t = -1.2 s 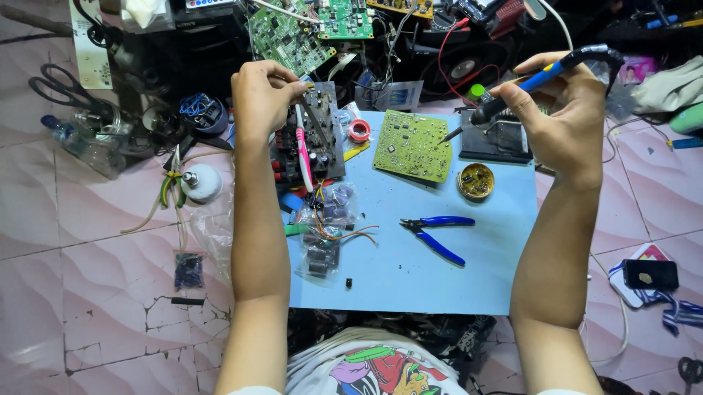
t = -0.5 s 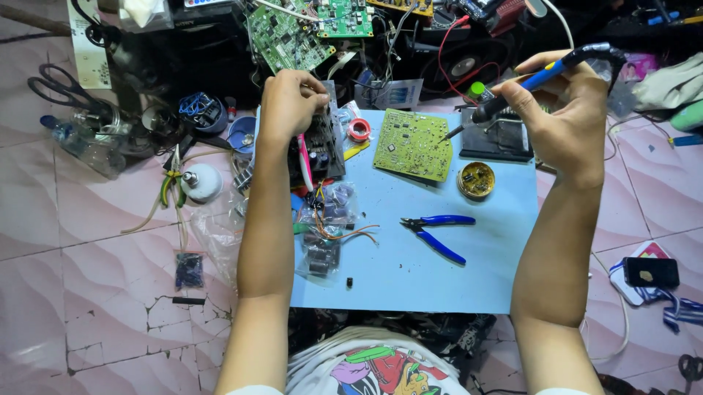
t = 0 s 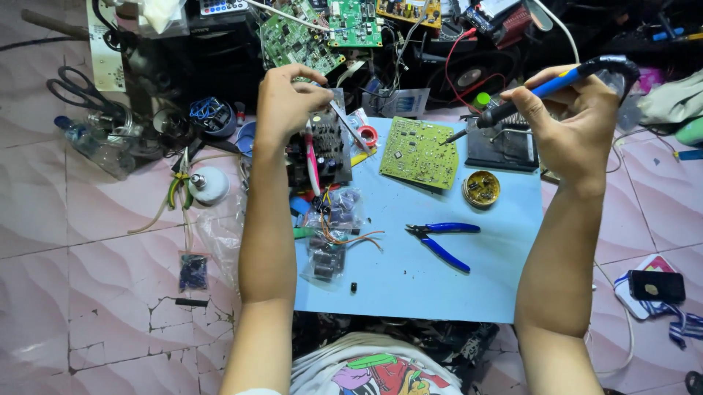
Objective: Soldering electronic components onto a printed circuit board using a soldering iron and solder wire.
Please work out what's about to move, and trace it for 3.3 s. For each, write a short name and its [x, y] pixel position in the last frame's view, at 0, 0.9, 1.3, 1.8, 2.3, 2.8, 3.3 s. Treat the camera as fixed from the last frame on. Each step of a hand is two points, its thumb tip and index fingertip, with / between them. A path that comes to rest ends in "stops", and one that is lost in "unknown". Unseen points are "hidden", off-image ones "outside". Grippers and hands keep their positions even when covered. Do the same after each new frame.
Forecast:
blue soldering iron: [531, 94] [524, 91] [528, 87] [528, 91] [519, 92] [494, 96] [481, 117]
metal tweezers: [349, 126] [337, 145] [344, 153] [345, 154] [346, 155] hidden hidden
red solder wire spool: [367, 136] [367, 136] [367, 136] [369, 134] [366, 94] [384, 112] [416, 103]
left hand: [330, 97]/[327, 83] [322, 100]/[329, 100] [339, 99]/[333, 93] [351, 133]/[357, 138] [382, 107]/[377, 87] [388, 115]/[401, 100] [419, 112]/[426, 90]
right hand: [508, 86]/[526, 87] [505, 78]/[521, 83] [515, 72]/[526, 78] [504, 96]/[536, 74] [498, 98]/[523, 70] [468, 108]/[494, 75] [446, 123]/[453, 112]

